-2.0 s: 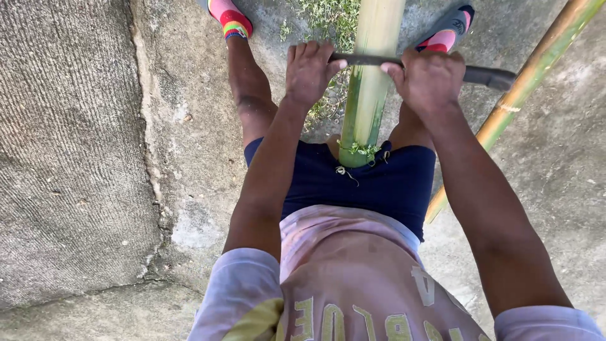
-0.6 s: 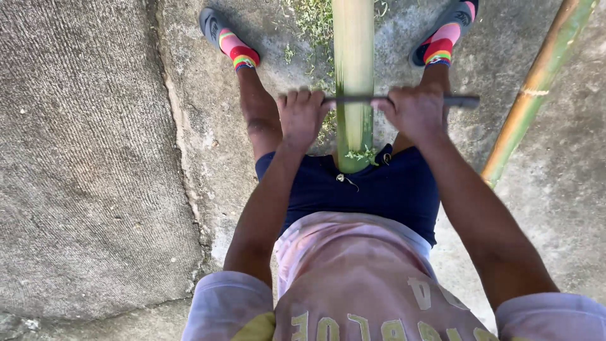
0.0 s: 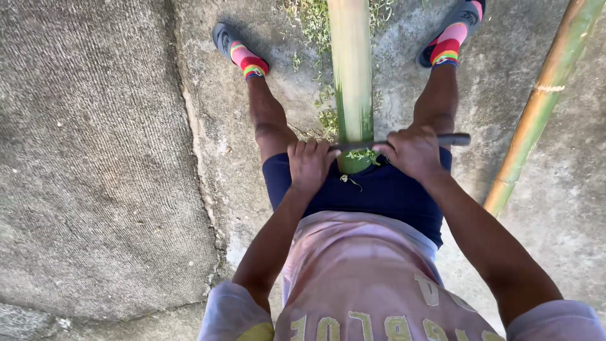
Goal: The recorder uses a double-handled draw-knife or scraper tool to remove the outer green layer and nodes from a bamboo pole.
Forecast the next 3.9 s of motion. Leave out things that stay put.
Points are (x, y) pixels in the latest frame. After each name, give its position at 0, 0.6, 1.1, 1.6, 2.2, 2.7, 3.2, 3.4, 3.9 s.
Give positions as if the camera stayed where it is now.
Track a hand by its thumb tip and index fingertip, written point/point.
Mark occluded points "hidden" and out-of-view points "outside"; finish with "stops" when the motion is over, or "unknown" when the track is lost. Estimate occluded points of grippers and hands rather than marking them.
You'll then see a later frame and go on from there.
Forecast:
long dark scraping blade: (379, 144) (376, 87) (374, 103) (365, 127) (368, 98) (369, 61) (371, 141) (374, 123) (372, 124)
left hand: (337, 147)/(326, 142) (338, 97)/(325, 91) (337, 112)/(324, 107) (329, 137)/(317, 134) (328, 107)/(315, 104) (330, 71)/(317, 66) (339, 146)/(328, 142) (338, 131)/(327, 127) (337, 127)/(327, 121)
right hand: (374, 145)/(396, 146) (373, 97)/(397, 98) (371, 107)/(390, 108) (364, 132)/(380, 131) (363, 102)/(386, 103) (368, 72)/(394, 76) (374, 143)/(394, 144) (377, 129)/(396, 129) (376, 127)/(396, 131)

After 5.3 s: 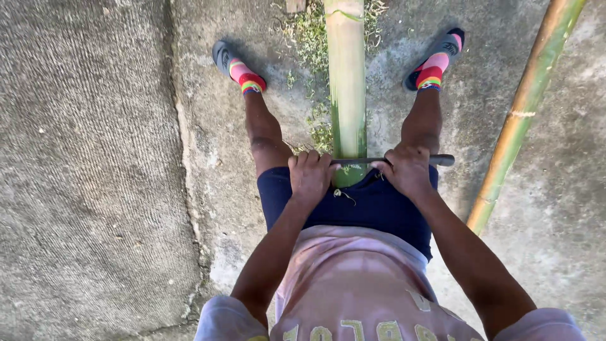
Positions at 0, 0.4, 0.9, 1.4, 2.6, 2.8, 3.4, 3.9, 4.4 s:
long dark scraping blade: (374, 160) (370, 61) (370, 101) (375, 154) (398, 46) (393, 62) (383, 64) (378, 90) (378, 30)
partly scraped pale green bamboo pole: (347, 90) (347, 90) (347, 90) (347, 90) (366, 79) (366, 86) (359, 93) (354, 111) (354, 111)
left hand: (338, 166)/(328, 160) (335, 67)/(321, 61) (338, 107)/(326, 100) (338, 165)/(328, 146) (367, 136)/(357, 135) (372, 143)/(350, 139) (363, 130)/(343, 123) (343, 80)/(326, 66) (340, 34)/(316, 25)
right hand: (374, 163)/(391, 162) (369, 68)/(392, 72) (369, 107)/(392, 111) (381, 158)/(395, 161) (367, 101)/(381, 93) (372, 105)/(378, 100) (369, 96)/(387, 90) (379, 87)/(394, 87) (381, 43)/(403, 44)

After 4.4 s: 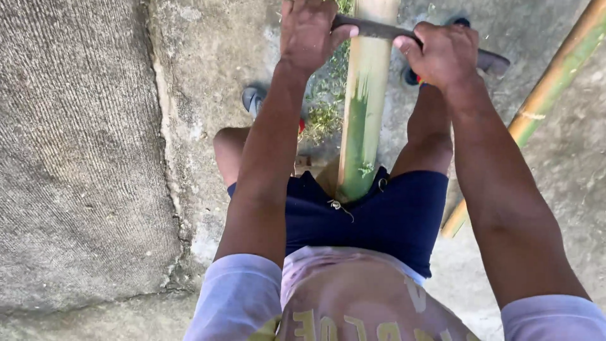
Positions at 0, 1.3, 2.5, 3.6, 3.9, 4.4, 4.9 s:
long dark scraping blade: (398, 34) (377, 166) (379, 78) (376, 169) (379, 177) (383, 76) (383, 64)
left hand: (357, 35)/(331, 20) (346, 166)/(327, 155) (348, 80)/(329, 54) (348, 171)/(328, 162) (348, 176)/(329, 167) (353, 84)/(331, 75) (342, 63)/(326, 54)
right hand: (398, 48)/(420, 51) (376, 169)/(393, 169) (382, 85)/(402, 87) (377, 174)/(395, 176) (378, 181)/(394, 181) (389, 85)/(406, 87) unknown

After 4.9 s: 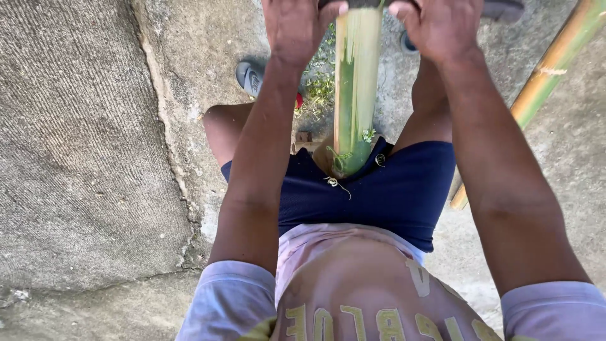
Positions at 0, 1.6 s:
long dark scraping blade: (390, 3) (388, 31)

